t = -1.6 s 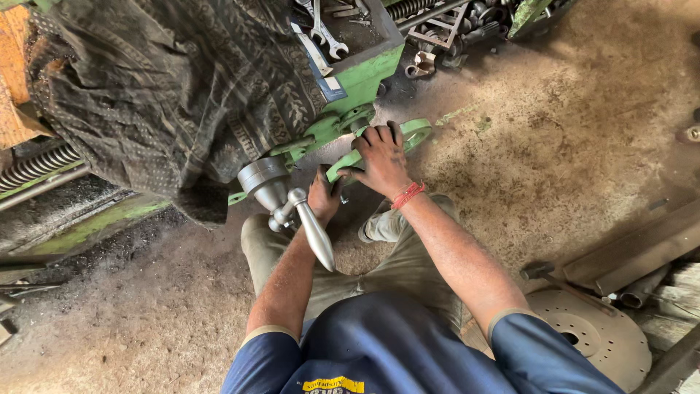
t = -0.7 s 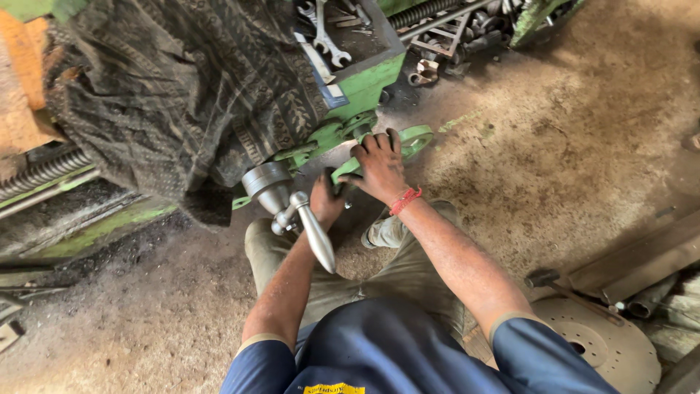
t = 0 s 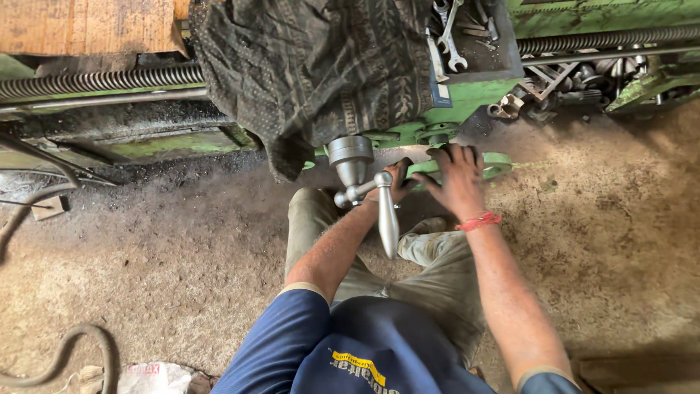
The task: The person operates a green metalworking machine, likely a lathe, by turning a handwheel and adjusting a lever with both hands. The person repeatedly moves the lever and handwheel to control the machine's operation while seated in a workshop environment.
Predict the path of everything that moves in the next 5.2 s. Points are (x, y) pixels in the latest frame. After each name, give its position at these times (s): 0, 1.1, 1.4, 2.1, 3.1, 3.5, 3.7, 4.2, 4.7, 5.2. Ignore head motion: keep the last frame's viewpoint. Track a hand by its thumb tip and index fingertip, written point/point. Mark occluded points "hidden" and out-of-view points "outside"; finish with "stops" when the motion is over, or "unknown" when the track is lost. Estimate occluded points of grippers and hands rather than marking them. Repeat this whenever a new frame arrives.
green spoked handwheel: (457, 172) (446, 170) (445, 169) (435, 169) (442, 170) (441, 170) (437, 170) (437, 170) (438, 170) (447, 168)
left hand: (417, 180)/(413, 163) (403, 180)/(398, 166) (401, 179)/(394, 166) (394, 178)/(386, 162) (397, 180)/(390, 166) (397, 181)/(388, 163) (394, 182)/(387, 168) (398, 181)/(391, 157) (408, 172)/(408, 152) (411, 182)/(410, 168)
right hand: (413, 178)/(432, 153) (415, 173)/(446, 149) (412, 174)/(445, 150) (404, 173)/(435, 147) (406, 177)/(436, 152) (403, 176)/(433, 150) (402, 174)/(430, 151) (396, 176)/(426, 153) (384, 166)/(400, 149) (391, 165)/(399, 158)

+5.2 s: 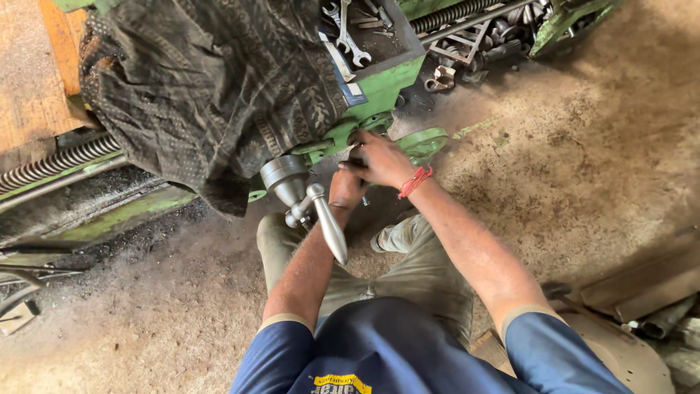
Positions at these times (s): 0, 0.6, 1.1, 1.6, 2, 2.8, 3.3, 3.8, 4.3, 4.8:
green spoked handwheel: (398, 154) (401, 156) (409, 154) (410, 153) (403, 154) (389, 165) (395, 162) stops
left hand: (371, 178)/(367, 165) (376, 173)/(370, 165) (384, 170)/(379, 150) (385, 170)/(378, 150) (382, 172)/(374, 154) (359, 184)/(351, 171) (366, 182)/(357, 168) stops
right hand: (343, 168)/(350, 160) (329, 163)/(345, 159) (339, 170)/(351, 158) (347, 157)/(356, 150) (408, 142)/(417, 129) (379, 163)/(400, 142) (383, 167)/(402, 141) stops

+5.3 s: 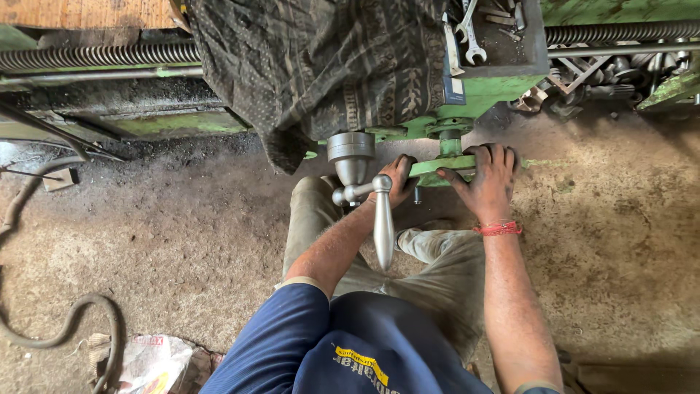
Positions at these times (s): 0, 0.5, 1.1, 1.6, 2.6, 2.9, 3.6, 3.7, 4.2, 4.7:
left hand: (418, 178)/(415, 161) (418, 178)/(415, 159) (416, 179)/(411, 160) (401, 183)/(395, 166) (400, 180)/(396, 158) (412, 183)/(416, 153) (419, 168)/(419, 153) (418, 170)/(419, 153) (423, 174)/(414, 156) (424, 173)/(413, 157)
right hand: (437, 174)/(473, 153) (436, 174)/(473, 152) (434, 174)/(468, 152) (419, 177)/(455, 154) (409, 175)/(444, 153) (409, 175)/(443, 153) (413, 166)/(438, 156) (413, 168)/(438, 158) (427, 179)/(458, 150) (424, 179)/(457, 152)

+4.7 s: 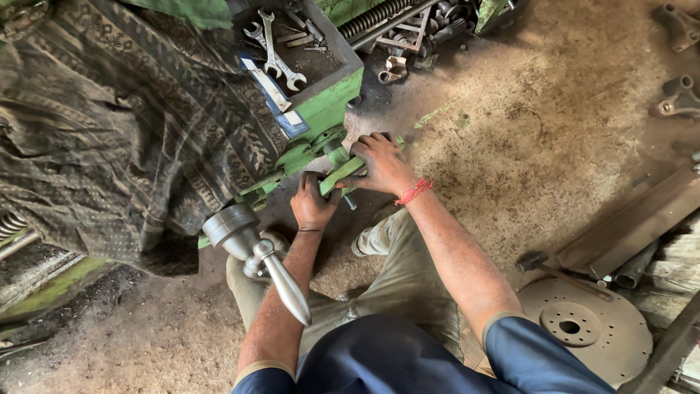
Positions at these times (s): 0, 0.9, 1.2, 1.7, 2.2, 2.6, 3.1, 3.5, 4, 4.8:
right hand: (339, 191)/(354, 152) (336, 193)/(350, 153) (335, 195)/(351, 155) (334, 195)/(349, 157) (333, 195)/(347, 157) (332, 196)/(346, 158) (331, 196)/(344, 158) (331, 197)/(343, 160) stops

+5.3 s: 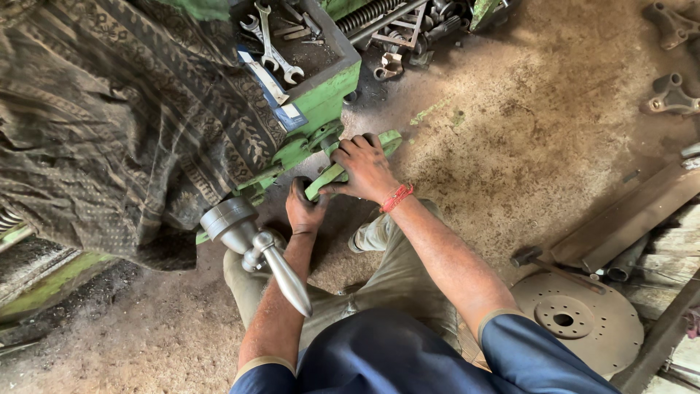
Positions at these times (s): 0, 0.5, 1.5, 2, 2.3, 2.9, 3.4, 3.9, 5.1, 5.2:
right hand: (325, 197)/(337, 159) (325, 198)/(337, 160) (328, 199)/(335, 162) (328, 201)/(335, 165) (325, 202)/(335, 165) (322, 202)/(333, 165) (321, 202)/(334, 167) (322, 204)/(332, 168) (320, 205)/(321, 171) (320, 205)/(321, 171)

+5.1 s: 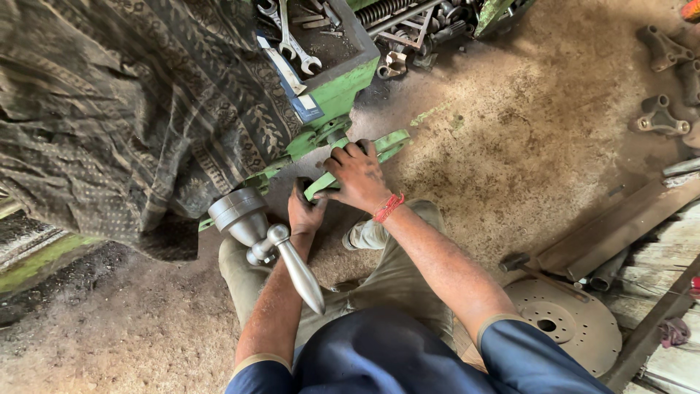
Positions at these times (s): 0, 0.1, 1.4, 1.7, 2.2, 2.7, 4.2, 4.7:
left hand: (327, 191)/(312, 182) (326, 191)/(312, 183) (321, 194)/(307, 183) (319, 194)/(306, 182) (317, 196)/(305, 184) (312, 202)/(293, 187) (369, 144)/(353, 134) (349, 162)/(335, 143)
right hand: (320, 200)/(323, 165) (320, 200)/(323, 165) (315, 200)/(324, 170) (314, 200)/(323, 170) (312, 201)/(319, 171) (310, 201)/(316, 170) (298, 195)/(295, 174) (381, 152)/(388, 143)

